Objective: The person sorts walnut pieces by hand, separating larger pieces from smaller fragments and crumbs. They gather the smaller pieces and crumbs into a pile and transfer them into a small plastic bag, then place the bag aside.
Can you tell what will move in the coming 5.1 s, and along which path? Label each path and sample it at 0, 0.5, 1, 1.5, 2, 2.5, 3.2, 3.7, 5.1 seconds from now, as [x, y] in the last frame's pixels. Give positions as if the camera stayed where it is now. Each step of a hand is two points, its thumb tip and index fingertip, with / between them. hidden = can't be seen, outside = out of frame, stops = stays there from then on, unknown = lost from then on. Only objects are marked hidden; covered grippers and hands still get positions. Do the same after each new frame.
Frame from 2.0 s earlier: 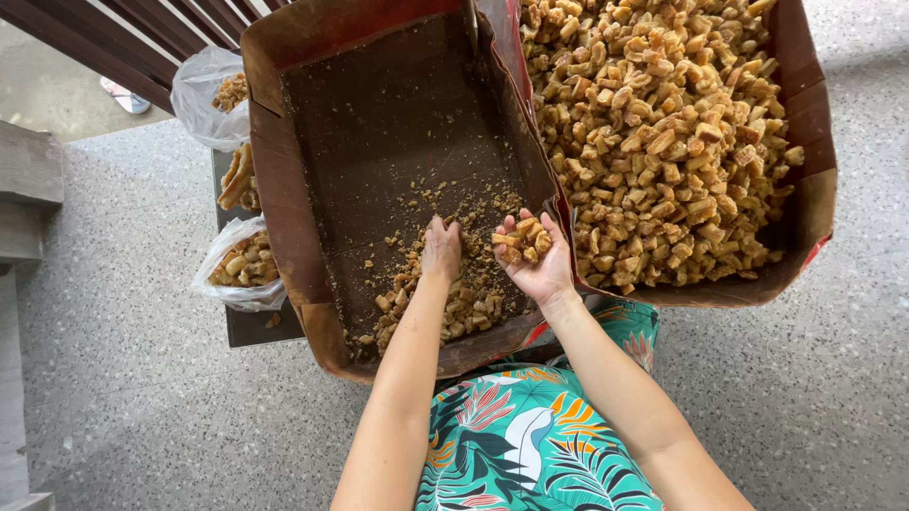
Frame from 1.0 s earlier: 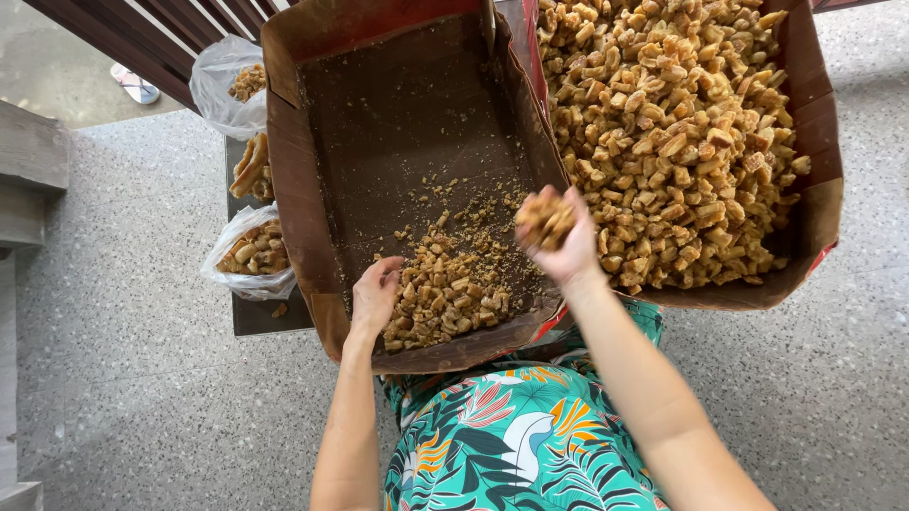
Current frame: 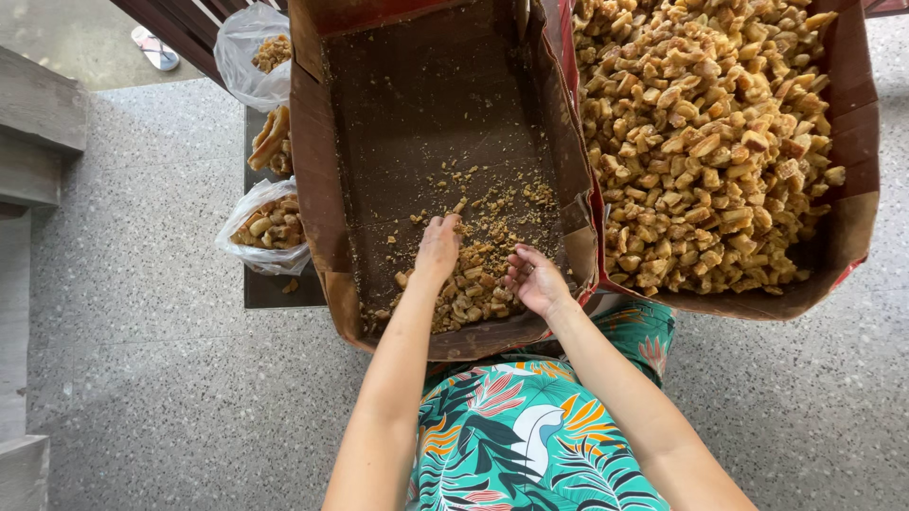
handful of golden walnut pieces: hidden hidden [527, 266] [527, 265] [514, 265] [532, 262] [532, 261] [532, 258] [541, 248]
left hand: [451, 237]/[455, 220] [432, 228]/[435, 220] [447, 261]/[461, 252] [454, 263]/[462, 254] [494, 264]/[497, 244] [468, 276]/[472, 263] [470, 281]/[481, 274] [457, 260]/[453, 253] [481, 263]/[482, 246]
right hand: [522, 250]/[520, 245] [524, 245]/[517, 244] [529, 240]/[521, 248] [531, 243]/[523, 247] [532, 237]/[513, 245] [542, 236]/[530, 240] [547, 232]/[533, 235] [551, 230]/[533, 233] [566, 226]/[540, 222]

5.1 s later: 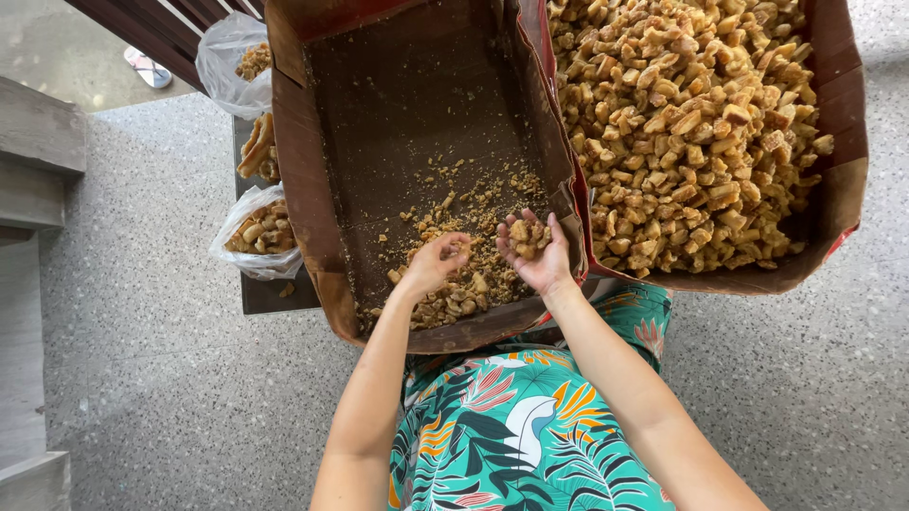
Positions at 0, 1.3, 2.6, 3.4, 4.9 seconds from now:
handful of golden walnut pieces: [528, 237] [707, 7] hidden hidden hidden
left hand: [469, 256]/[469, 239] [478, 258]/[486, 244] [460, 277]/[467, 274] [452, 269]/[451, 258] [486, 239]/[481, 220]
right hand: [552, 213]/[526, 211] outside/[745, 29] [505, 235]/[498, 236] [516, 226]/[507, 230] [524, 221]/[499, 228]

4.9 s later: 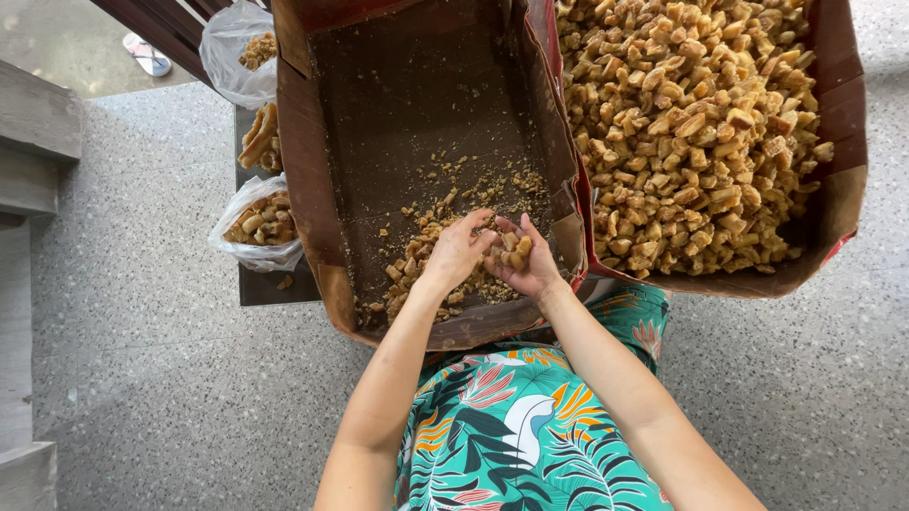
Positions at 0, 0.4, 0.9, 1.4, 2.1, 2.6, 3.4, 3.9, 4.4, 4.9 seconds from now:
handful of golden walnut pieces: [513, 250] [531, 246] [525, 246] [513, 247] [520, 246] [522, 245] [519, 246] [516, 246] [519, 244] [708, 67]
left hand: [489, 234]/[485, 215] [476, 257]/[479, 250] [454, 249]/[465, 249] [470, 237]/[474, 212] [425, 280]/[427, 259] [423, 262]/[417, 253] [444, 261]/[444, 250] [439, 246]/[440, 231] [430, 234]/[428, 214] [373, 243]/[366, 227]
right hand: [528, 218]/[502, 224] [549, 216]/[521, 218] [548, 213]/[515, 215] [538, 215]/[499, 218] [546, 210]/[514, 214] [545, 211]/[515, 212] [537, 217]/[516, 219] [537, 213]/[506, 212] [528, 217]/[516, 215] [784, 3]/[760, 27]

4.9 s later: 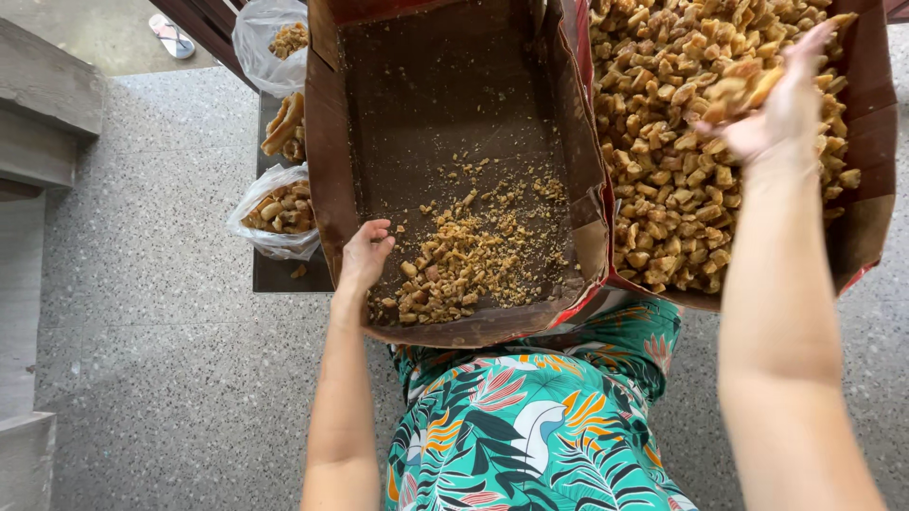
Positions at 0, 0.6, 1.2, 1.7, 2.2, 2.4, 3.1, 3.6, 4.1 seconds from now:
left hand: [391, 240]/[386, 224] [418, 256]/[412, 240] [441, 268]/[437, 250] [460, 248]/[459, 230] [407, 264]/[416, 254] [417, 282]/[423, 253] [413, 269]/[408, 248] [423, 251]/[423, 232] [509, 250]/[514, 231]
right hand: [820, 36]/[791, 57] [524, 225]/[520, 231] [527, 235]/[514, 244] [524, 236]/[497, 244] [535, 231]/[516, 237] [534, 229]/[514, 234] [534, 231]/[517, 235] [537, 230]/[516, 233] [550, 227]/[513, 232]

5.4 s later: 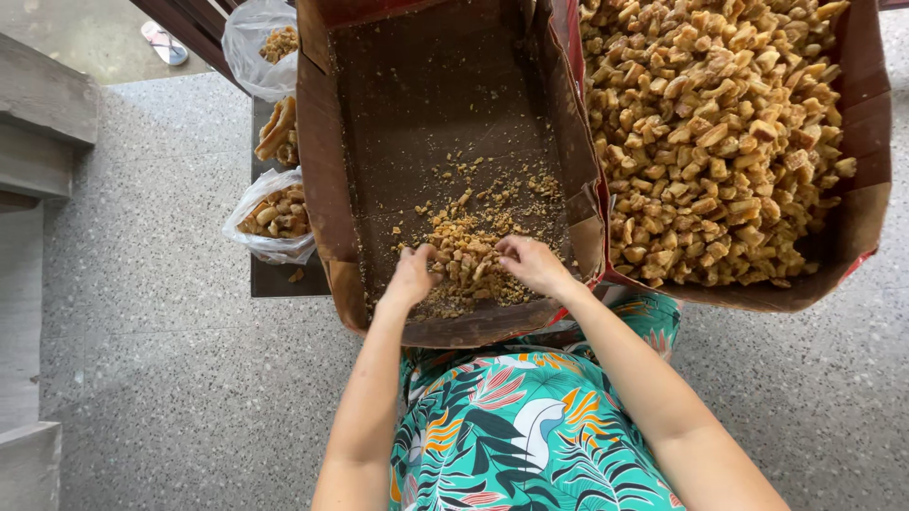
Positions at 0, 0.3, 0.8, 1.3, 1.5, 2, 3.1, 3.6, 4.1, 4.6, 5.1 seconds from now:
handful of golden walnut pieces: hidden hidden hidden [517, 249] [536, 255] [522, 253] [533, 244] [533, 241] [513, 257] [531, 244] [535, 245]
left hand: [438, 280]/[435, 260] [438, 274]/[444, 255] [446, 269]/[444, 258] [488, 245]/[497, 221] [473, 240]/[479, 222] [470, 242]/[472, 223] [480, 281]/[482, 271] [469, 276]/[475, 268] [503, 256]/[504, 246] [501, 281]/[501, 278] [487, 253]/[496, 253]
right hand: [499, 258]/[498, 248] [492, 281]/[482, 271] [509, 250]/[504, 235] [534, 226]/[512, 241] [543, 219]/[532, 238] [538, 222]/[515, 233] [551, 217]/[536, 224] [553, 215]/[536, 220] [535, 222]/[508, 233] [554, 220]/[529, 221] [562, 216]/[532, 220]

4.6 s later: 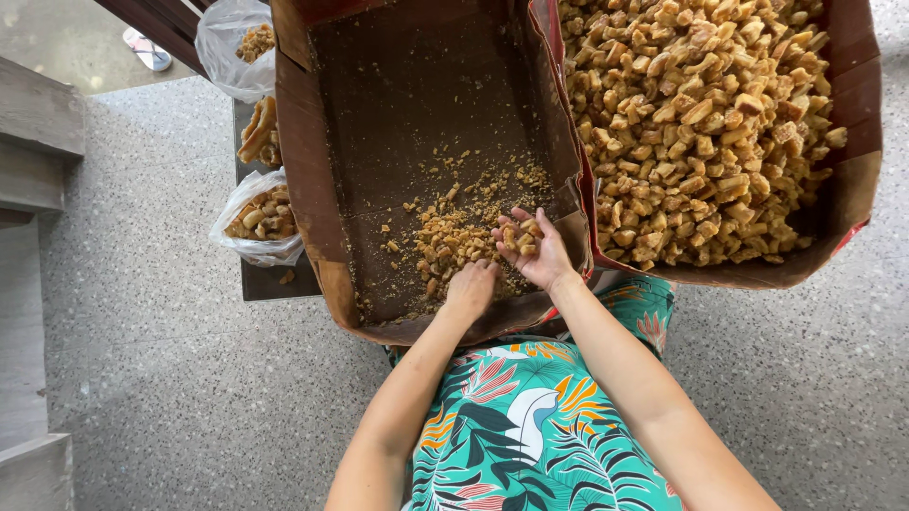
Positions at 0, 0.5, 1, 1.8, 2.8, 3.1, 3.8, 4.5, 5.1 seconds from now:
handful of golden walnut pieces: [521, 237] [525, 239] [527, 240] [526, 238] [513, 254] [517, 244] [520, 245] [526, 243] [528, 226]
single walnut piece: hidden [481, 249] [381, 228] hidden hidden hidden hidden hidden hidden
left hand: [493, 276]/[493, 273] [476, 250]/[486, 249] [378, 237]/[386, 228] [414, 248]/[418, 236] [456, 246]/[454, 224] [437, 287]/[422, 268] [434, 264]/[432, 249] [428, 263]/[443, 258] [454, 245]/[469, 237]
right hand: [543, 212]/[518, 214] [551, 207]/[521, 213] [549, 207]/[523, 216] [547, 203]/[520, 214] [523, 217]/[495, 228] [527, 215]/[510, 221] [528, 211]/[510, 220] [534, 215]/[523, 218] [541, 191]/[520, 196]

